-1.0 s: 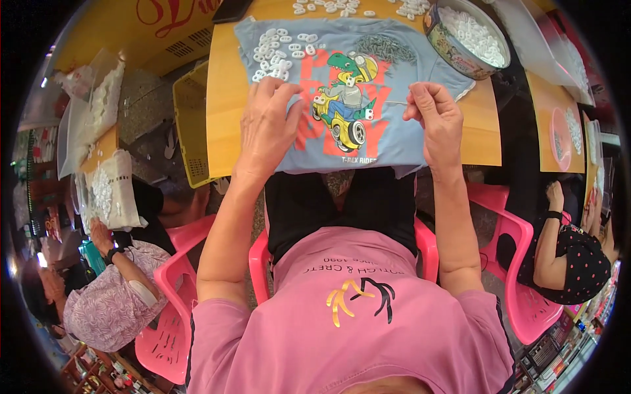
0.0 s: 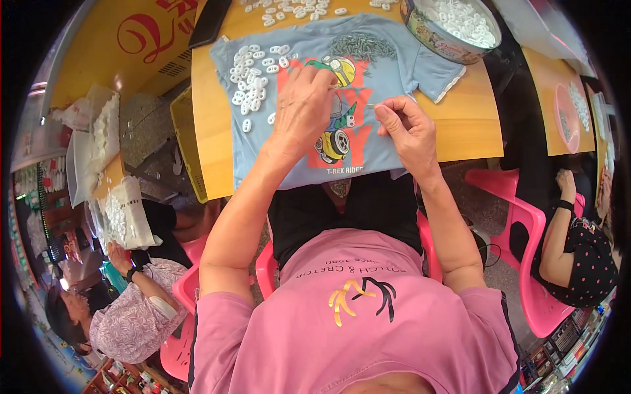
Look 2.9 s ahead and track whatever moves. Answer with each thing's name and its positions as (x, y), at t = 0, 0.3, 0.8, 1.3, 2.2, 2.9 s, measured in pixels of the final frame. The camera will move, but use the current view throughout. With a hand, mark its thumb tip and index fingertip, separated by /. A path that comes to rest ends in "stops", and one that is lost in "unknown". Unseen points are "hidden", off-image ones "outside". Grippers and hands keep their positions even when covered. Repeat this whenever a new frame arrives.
small white oval plastic piece: hidden (339, 86) (340, 110) (325, 117) (326, 115) (329, 121)
left hand: (332, 91)/(330, 82) (335, 92)/(337, 81) (331, 108)/(343, 100) (313, 118)/(324, 111) (322, 124)/(324, 115) (325, 130)/(329, 117)
right hand: (379, 110)/(379, 111) (379, 112)/(378, 109) (361, 111)/(355, 102) (356, 106)/(344, 101) (347, 115)/(338, 108) (350, 117)/(341, 113)

